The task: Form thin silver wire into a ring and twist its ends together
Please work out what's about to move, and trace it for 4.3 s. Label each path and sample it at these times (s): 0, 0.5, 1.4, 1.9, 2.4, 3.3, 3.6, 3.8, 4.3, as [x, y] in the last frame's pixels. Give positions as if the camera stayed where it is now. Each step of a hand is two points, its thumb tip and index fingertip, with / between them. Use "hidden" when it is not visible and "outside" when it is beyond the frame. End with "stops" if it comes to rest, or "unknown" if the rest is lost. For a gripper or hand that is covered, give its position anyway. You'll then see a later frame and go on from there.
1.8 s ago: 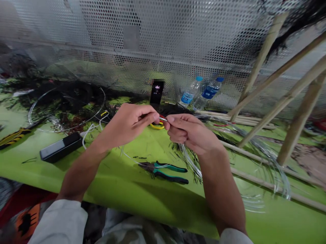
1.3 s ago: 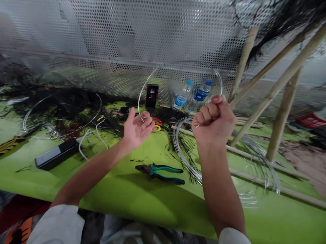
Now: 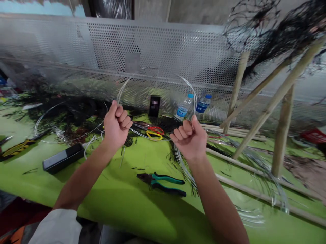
thin silver wire ring: [156, 105] [155, 122] [135, 123] [140, 121] [150, 128] [143, 115] [154, 127] [151, 134] [133, 108]
short straight silver wire piece: hidden hidden hidden [172, 127] [152, 122] [172, 116] [180, 104] [170, 118] hidden
left hand: [113, 97]/[118, 116] [131, 101]/[132, 115] [128, 106]/[133, 113] [130, 110]/[138, 109] [141, 114]/[141, 118] [125, 102]/[127, 109] [135, 111]/[136, 116] [142, 115]/[145, 122] [114, 93]/[116, 98]
right hand: [195, 111]/[192, 134] [186, 113]/[191, 132] [157, 147]/[159, 145] [167, 136]/[169, 138] [160, 139]/[161, 144] [180, 131]/[180, 135] [178, 121]/[179, 125] [173, 127]/[175, 131] [191, 117]/[188, 122]

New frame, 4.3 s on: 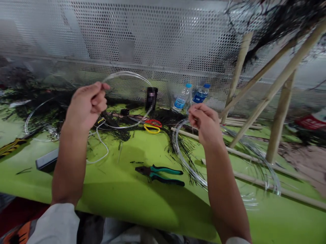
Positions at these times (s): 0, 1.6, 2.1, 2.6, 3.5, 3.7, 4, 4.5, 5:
thin silver wire ring: [127, 100] [105, 86] [134, 110] [136, 113] [139, 118] [138, 118] [144, 141] [143, 146] [145, 127]
short straight silver wire piece: hidden hidden hidden hidden [163, 135] [177, 104] [154, 105] [168, 109] [186, 114]
left hand: [104, 84]/[107, 90] [108, 95]/[115, 90] [118, 99]/[130, 101] [119, 101]/[130, 107] [126, 102]/[128, 109] [129, 107]/[133, 114] [141, 121]/[143, 128] [141, 121]/[141, 133] [138, 110]/[139, 122]

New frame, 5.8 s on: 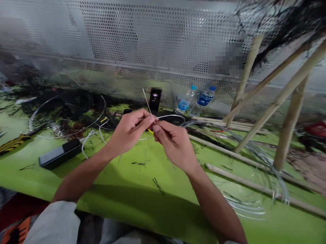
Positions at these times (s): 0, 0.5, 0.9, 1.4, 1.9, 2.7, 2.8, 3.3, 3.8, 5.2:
thin silver wire ring: [155, 127] [155, 123] [155, 127] [153, 135] [151, 138] [152, 139] [152, 139] [148, 140] [147, 142] [149, 138]
short straight silver wire piece: [150, 110] [144, 112] [148, 113] [154, 119] [156, 127] [154, 121] [154, 122] [151, 126] stops
left hand: [156, 118]/[157, 124] [144, 106]/[147, 112] [151, 113]/[153, 119] [158, 127]/[156, 132] [157, 128]/[154, 135] [154, 125]/[150, 132] stops
right hand: [154, 126]/[156, 140] [157, 138]/[151, 135] [157, 138]/[152, 134] [159, 134]/[157, 135] [161, 124]/[163, 122] [157, 128]/[153, 125] [157, 126]/[153, 127] [156, 128]/[150, 126] [153, 124]/[155, 128] [155, 129]/[152, 132]

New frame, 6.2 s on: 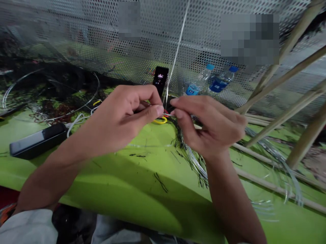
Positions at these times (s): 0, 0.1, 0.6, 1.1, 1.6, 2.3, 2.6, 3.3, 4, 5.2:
thin silver wire ring: [157, 129] [157, 133] [160, 129] [159, 130] [158, 124] [152, 129] [155, 123] [157, 133] [157, 123] [156, 125]
short straight silver wire piece: [166, 107] [165, 107] [167, 106] [165, 106] [166, 105] [162, 103] [162, 102] [160, 109] [166, 105] [162, 96]
left hand: [163, 109]/[158, 120] [164, 110]/[158, 121] [168, 111]/[158, 119] [166, 111]/[160, 120] [166, 110]/[160, 120] [159, 106]/[155, 115] [161, 107]/[153, 114] [171, 116]/[156, 117] [166, 113]/[157, 118] [168, 110]/[157, 117]
right hand: [178, 103]/[172, 103] [174, 111]/[166, 109] [173, 115]/[166, 119] [170, 115]/[163, 115] [167, 114]/[166, 118] [167, 113]/[159, 110] [168, 111]/[160, 110] [168, 115]/[164, 115] [166, 109]/[166, 108] [169, 113]/[160, 113]

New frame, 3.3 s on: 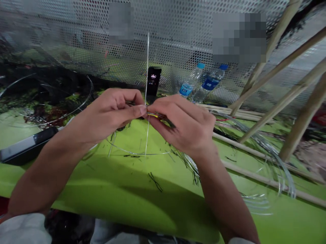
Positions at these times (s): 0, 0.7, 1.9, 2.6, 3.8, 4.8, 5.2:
thin silver wire ring: [144, 132] [143, 122] [142, 124] [146, 124] [141, 136] [141, 127] [139, 124]
short straight silver wire piece: [146, 108] [151, 104] [146, 96] [154, 100] [143, 102] [148, 100] [143, 99]
left hand: [156, 114]/[142, 116] [152, 112]/[143, 117] [151, 109]/[141, 116] [151, 107]/[145, 117] [150, 107]/[139, 115] [149, 110]/[141, 117] [146, 113]/[137, 118]
right hand: [154, 114]/[150, 114] [151, 108]/[152, 107] [155, 111]/[146, 112] [153, 105]/[155, 114] [156, 117]/[145, 115] [144, 105]/[147, 113] [151, 113]/[142, 108]

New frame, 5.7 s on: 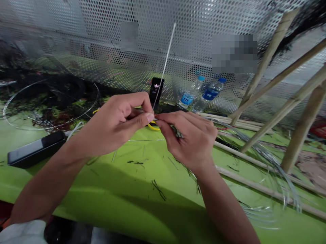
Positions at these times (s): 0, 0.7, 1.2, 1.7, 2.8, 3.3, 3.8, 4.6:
thin silver wire ring: [149, 128] [148, 139] [154, 133] [150, 135] [151, 134] [150, 132] [154, 130] [151, 137]
right hand: [157, 119]/[154, 123] [155, 125]/[153, 124] [166, 115]/[164, 114] [160, 124]/[157, 120] [157, 120]/[158, 125] [162, 123]/[152, 120] [162, 121]/[157, 125] [158, 122]/[156, 127]

